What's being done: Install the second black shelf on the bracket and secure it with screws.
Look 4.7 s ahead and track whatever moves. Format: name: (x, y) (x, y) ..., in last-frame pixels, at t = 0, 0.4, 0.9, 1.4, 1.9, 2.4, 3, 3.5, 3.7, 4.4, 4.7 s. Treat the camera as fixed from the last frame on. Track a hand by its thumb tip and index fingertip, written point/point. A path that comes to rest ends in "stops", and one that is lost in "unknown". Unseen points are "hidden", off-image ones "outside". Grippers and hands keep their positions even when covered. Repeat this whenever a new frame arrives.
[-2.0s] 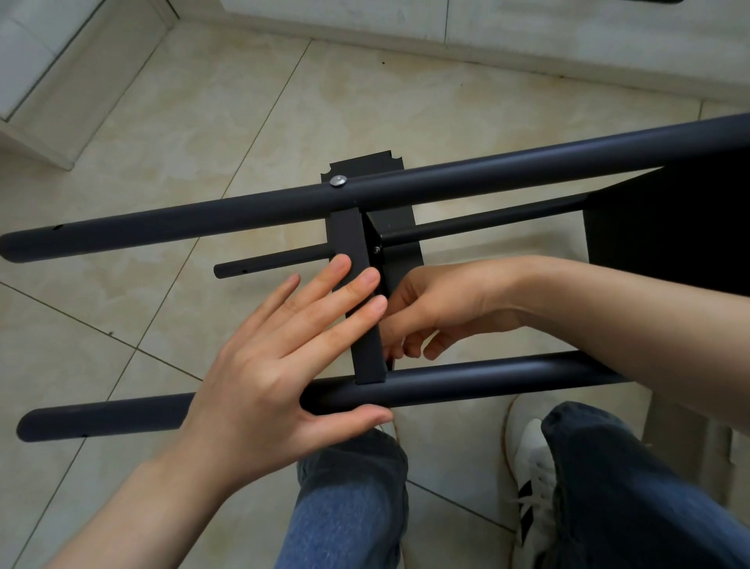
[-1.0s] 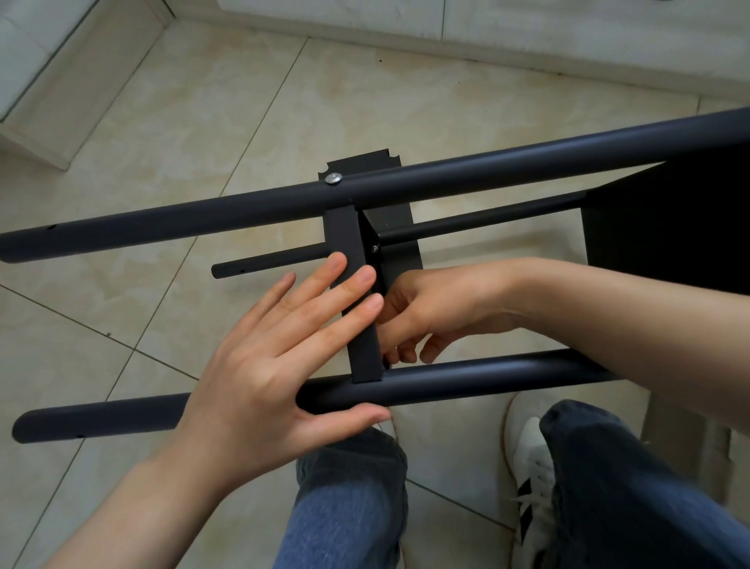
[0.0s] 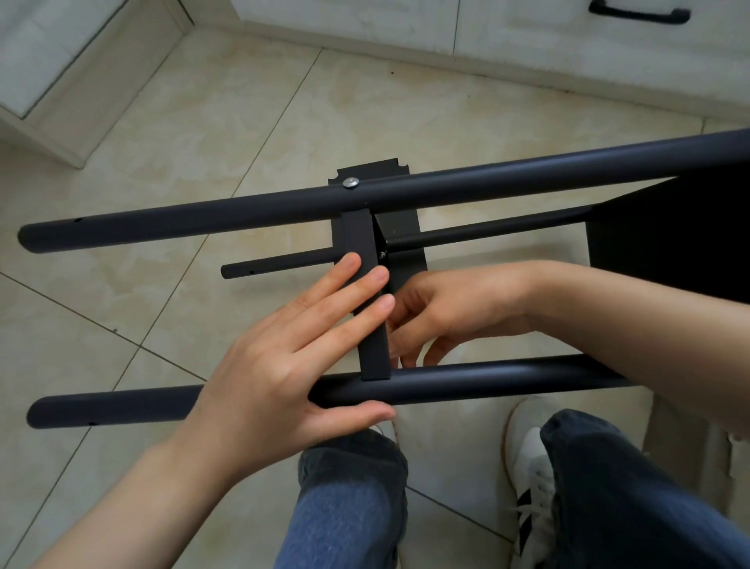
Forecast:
black four-post shelf rack: (396, 264) (396, 258) (398, 250) (401, 237) (400, 235) (407, 211) (391, 112) (484, 129) (465, 83) (550, 124) (598, 146)
left hand: (395, 396)/(383, 294) (394, 393)/(381, 281) (304, 365)/(313, 359) (221, 322)/(254, 309) (225, 294)/(237, 279) (222, 209)/(229, 199) unknown
right hand: (380, 350)/(378, 363) (393, 354)/(401, 365) (421, 361)/(412, 343) (425, 309)/(400, 284) (468, 286)/(426, 262) (500, 229)/(452, 201) (585, 88)/(559, 26) outside unknown

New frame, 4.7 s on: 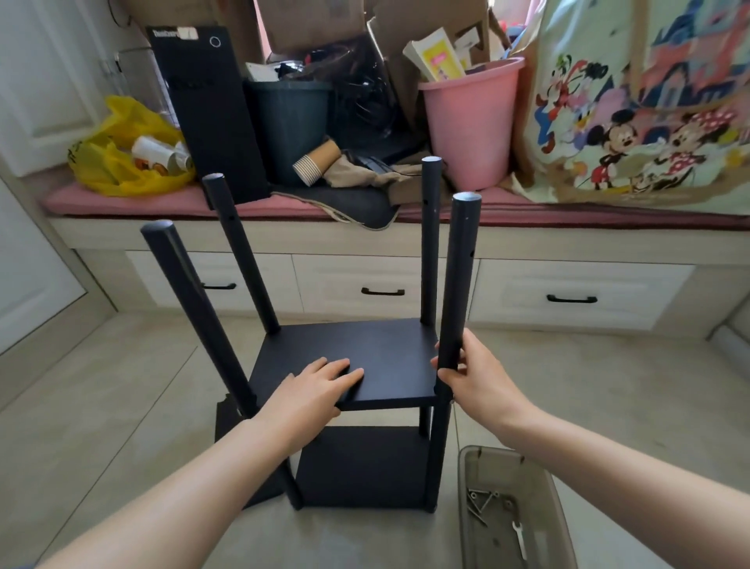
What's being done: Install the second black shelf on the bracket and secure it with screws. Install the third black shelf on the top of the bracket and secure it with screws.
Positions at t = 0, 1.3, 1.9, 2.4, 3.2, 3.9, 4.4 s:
black four-post shelf rack: (352, 364) (411, 364) stops
black notched shelf panel: (240, 440) (240, 440) (240, 440) (168, 435) (181, 431) (143, 451) (46, 506)
left hand: (335, 404)/(360, 362) (350, 464)/(381, 433) (225, 527)/(234, 511) (223, 512)/(220, 503) (224, 494)/(204, 498) (213, 509)/(208, 510) (131, 454)/(118, 472)
right hand: (446, 369)/(435, 351) (494, 463)/(502, 469) (340, 503)/(343, 498) (284, 494)/(295, 479) (278, 483)/(284, 480) (266, 474)/(265, 471) (269, 445)/(259, 410)

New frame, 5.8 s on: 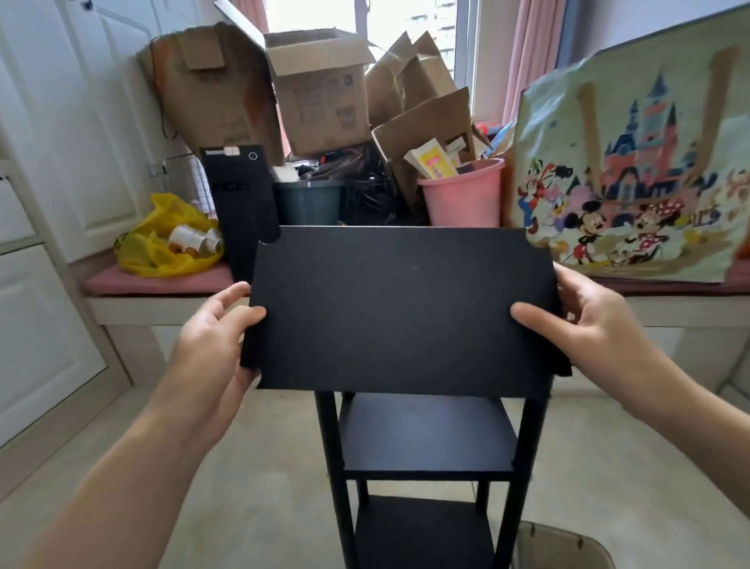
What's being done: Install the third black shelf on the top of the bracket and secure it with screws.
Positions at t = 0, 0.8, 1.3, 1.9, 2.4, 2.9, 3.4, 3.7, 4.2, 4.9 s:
black notched shelf panel: (404, 311) (420, 274) (427, 284) (428, 283) (426, 283) (422, 288) (423, 299) (422, 300) (424, 294) (426, 291)
left hand: (257, 308)/(257, 277) (315, 259)/(319, 267) (325, 272)/(331, 282) (330, 270)/(332, 283) (326, 273)/(328, 285) (325, 277)/(325, 290) (329, 284)/(335, 293) stops
right hand: (513, 308)/(519, 261) (516, 252)/(518, 263) (515, 259)/(512, 267) (513, 257)/(513, 267) (511, 254)/(514, 264) (507, 261)/(508, 276) (509, 274)/(507, 290) (510, 275)/(507, 288) (507, 268)/(509, 283) (509, 264)/(511, 280)

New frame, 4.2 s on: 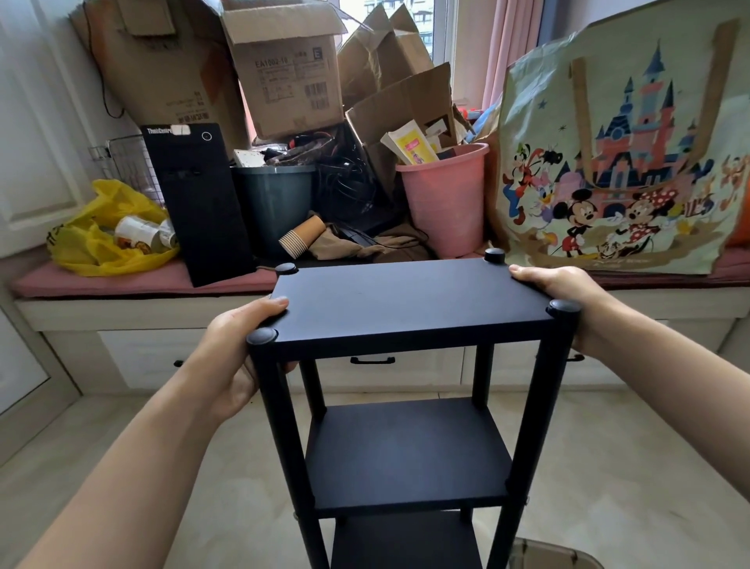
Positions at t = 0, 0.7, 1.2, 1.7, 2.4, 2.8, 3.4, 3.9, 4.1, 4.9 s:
black four-post shelf rack: (408, 454) (408, 454) (408, 454) (408, 454) (408, 454) (400, 459) (361, 442) (366, 472) (360, 481) (344, 478)
black notched shelf panel: (404, 299) (407, 296) (403, 307) (404, 302) (402, 309) (393, 310) (340, 303) (346, 311) (341, 314) (339, 325)
left hand: (290, 298)/(300, 308) (288, 299)/(301, 302) (291, 303)/(300, 308) (293, 308)/(312, 299) (290, 311)/(305, 313) (282, 322)/(294, 329) (298, 340)/(314, 343) (339, 347)/(368, 332) (326, 345)/(356, 337) (310, 367)/(320, 333)
right hand: (502, 268)/(503, 285) (504, 264)/(506, 282) (503, 277)/(502, 294) (503, 270)/(499, 282) (535, 296)/(521, 306) (531, 312)/(523, 339) (458, 295)/(457, 294) (398, 313)/(391, 353) (382, 326)/(386, 352) (381, 353)/(391, 386)

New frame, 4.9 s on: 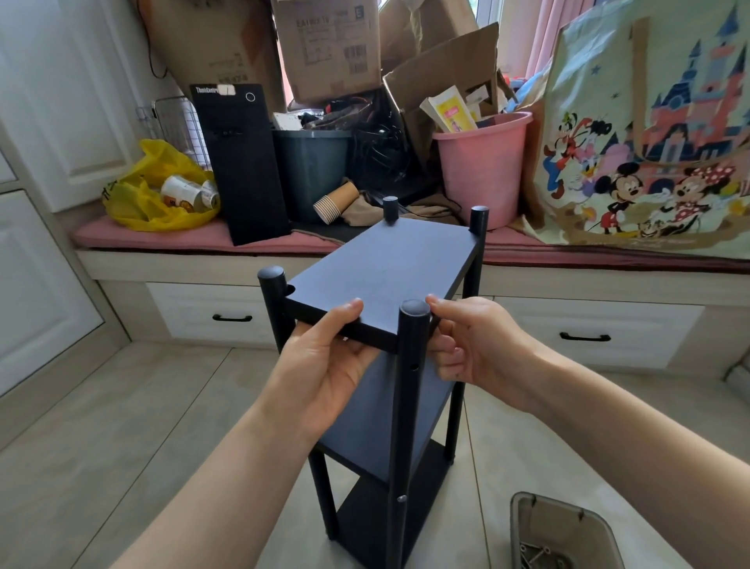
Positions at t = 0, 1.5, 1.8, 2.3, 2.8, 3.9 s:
black four-post shelf rack: (381, 408) (406, 427) (406, 427) (406, 427) (406, 427) (421, 417)
black notched shelf panel: (387, 270) (402, 283) (403, 284) (411, 284) (423, 292) (429, 306)
left hand: (361, 303)/(367, 278) (434, 341)/(443, 330) (434, 356)/(448, 337) (447, 357)/(452, 335) (451, 355)/(454, 334) (438, 354)/(455, 339)
right hand: (422, 299)/(431, 327) (441, 307)/(454, 336) (445, 307)/(456, 337) (471, 296)/(454, 340) (511, 436)/(511, 462) outside/(464, 561)

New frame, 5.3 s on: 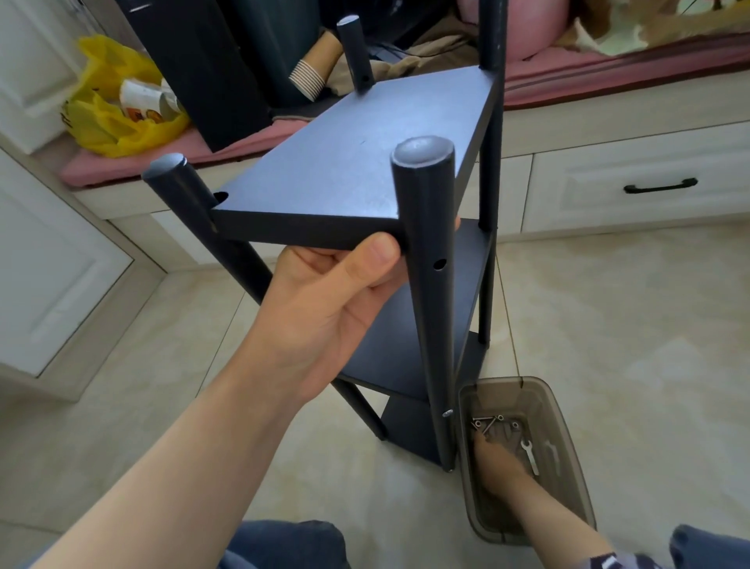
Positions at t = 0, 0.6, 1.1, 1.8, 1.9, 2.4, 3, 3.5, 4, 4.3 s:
black four-post shelf rack: (404, 317) (406, 325) (397, 335) (393, 339) (395, 339) (401, 341) stops
black notched shelf panel: (357, 152) (354, 150) (328, 136) (324, 142) (331, 142) (342, 152) (338, 149) stops
silver screw: hidden hidden (482, 409) (452, 296) (452, 296) (463, 284) (454, 270) (456, 273) (451, 269) (451, 266)
left hand: (396, 230)/(412, 199) (397, 230)/(417, 198) (380, 223)/(408, 185) (389, 256)/(403, 214) (390, 260)/(408, 218) (410, 258)/(422, 224) (401, 261)/(410, 214) (398, 259)/(412, 215) (400, 260)/(411, 218) (411, 258)/(406, 221)
right hand: (485, 455)/(476, 430) (493, 445)/(487, 438) (491, 408)/(493, 418) (474, 340)/(444, 301) (469, 345)/(443, 302) (482, 327)/(460, 282) (450, 297)/(444, 271) (454, 292)/(449, 270) (445, 287)/(449, 283) (445, 279)/(457, 254)

